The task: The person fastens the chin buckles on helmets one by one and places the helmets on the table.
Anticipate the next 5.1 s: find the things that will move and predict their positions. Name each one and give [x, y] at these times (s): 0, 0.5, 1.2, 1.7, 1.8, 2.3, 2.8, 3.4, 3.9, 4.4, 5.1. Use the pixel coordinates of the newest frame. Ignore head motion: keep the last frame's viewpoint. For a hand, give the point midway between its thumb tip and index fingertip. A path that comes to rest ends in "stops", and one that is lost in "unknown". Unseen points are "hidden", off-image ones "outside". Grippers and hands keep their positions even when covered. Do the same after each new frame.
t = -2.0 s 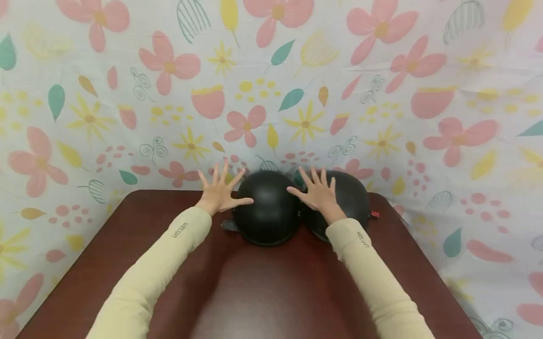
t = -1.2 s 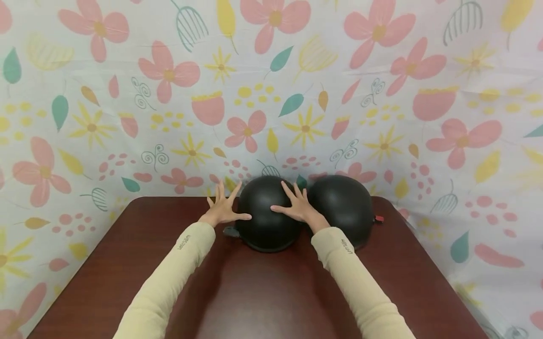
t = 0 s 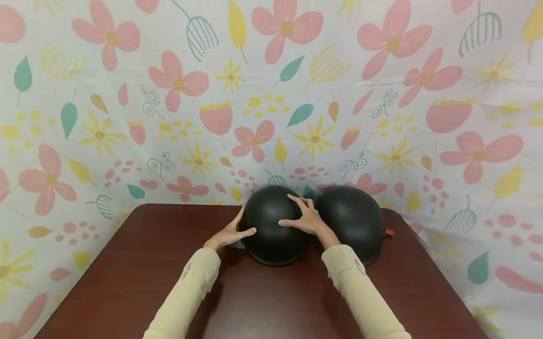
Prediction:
black helmet with gray chin straps: [275, 225] [275, 227] [277, 229] [271, 227] [268, 225] [259, 221] [256, 220] [258, 220] [262, 219] stops
left hand: [258, 217] [259, 219] [261, 217] [260, 210] [259, 207] [252, 200] [252, 198] [257, 197] [264, 197] stops
right hand: [293, 208] [294, 209] [300, 211] [300, 211] [299, 211] [293, 211] [290, 213] [295, 215] [301, 217] [295, 210] [275, 196]

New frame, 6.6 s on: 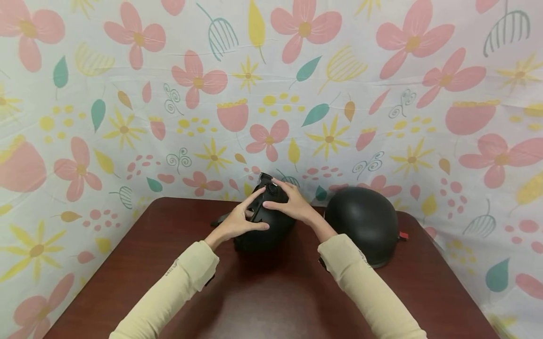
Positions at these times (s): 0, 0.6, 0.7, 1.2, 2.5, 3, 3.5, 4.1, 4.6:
left hand: [275, 206] [275, 209] [273, 211] [276, 222] [280, 242] [280, 238] [283, 245] [262, 221] [232, 195]
right hand: [278, 190] [274, 192] [275, 192] [283, 195] [297, 217] [296, 217] [291, 211] [289, 206] [278, 198]

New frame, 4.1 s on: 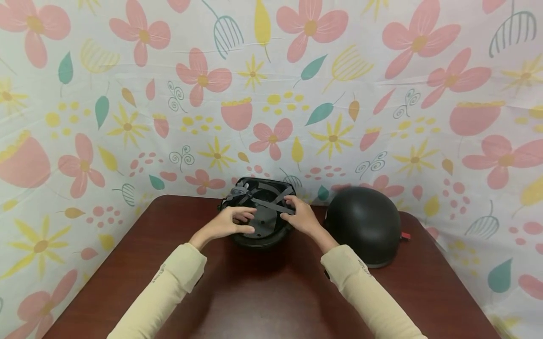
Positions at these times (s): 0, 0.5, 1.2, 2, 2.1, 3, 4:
left hand: [264, 219] [235, 193] [230, 201] [225, 207] [224, 207] [233, 217] [231, 204]
right hand: [291, 205] [281, 197] [260, 192] [254, 194] [253, 194] [245, 204] [242, 198]

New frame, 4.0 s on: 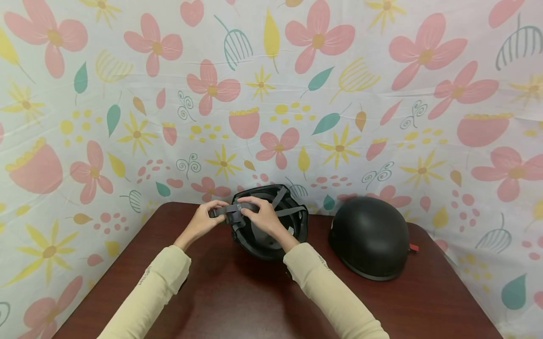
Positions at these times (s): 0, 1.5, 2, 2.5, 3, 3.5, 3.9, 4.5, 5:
left hand: [237, 211] [236, 211] [235, 207] [236, 204] [240, 205] [246, 209] [245, 211] [245, 214] [247, 219]
right hand: [248, 206] [254, 208] [252, 210] [250, 213] [250, 212] [251, 209] [251, 210] [252, 217] [259, 219]

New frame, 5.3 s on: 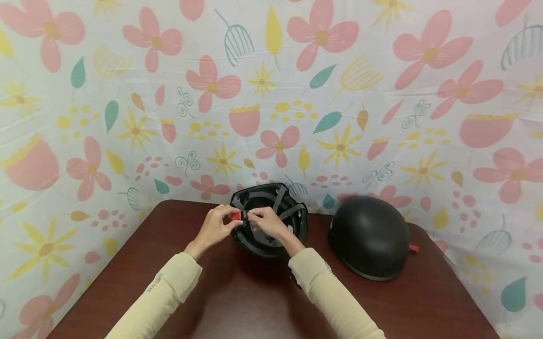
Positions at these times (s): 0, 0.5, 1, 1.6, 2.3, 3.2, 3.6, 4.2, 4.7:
right hand: [258, 218] [260, 218] [270, 212] [295, 203] [309, 208] [302, 219] [299, 225] [299, 229] [303, 232]

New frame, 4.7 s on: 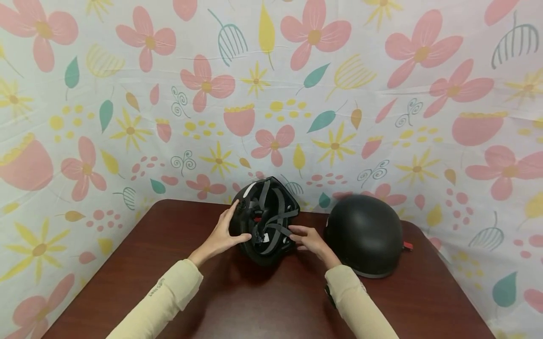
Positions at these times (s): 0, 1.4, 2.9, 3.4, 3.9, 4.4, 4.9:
black helmet with gray chin straps: [263, 220] [264, 222] [244, 217] [244, 217] [245, 221] stops
left hand: [253, 217] [261, 217] [252, 214] [255, 211] [247, 204] unknown
right hand: [299, 231] [262, 202] [266, 198] [275, 198] [281, 202] [283, 206] [284, 206]

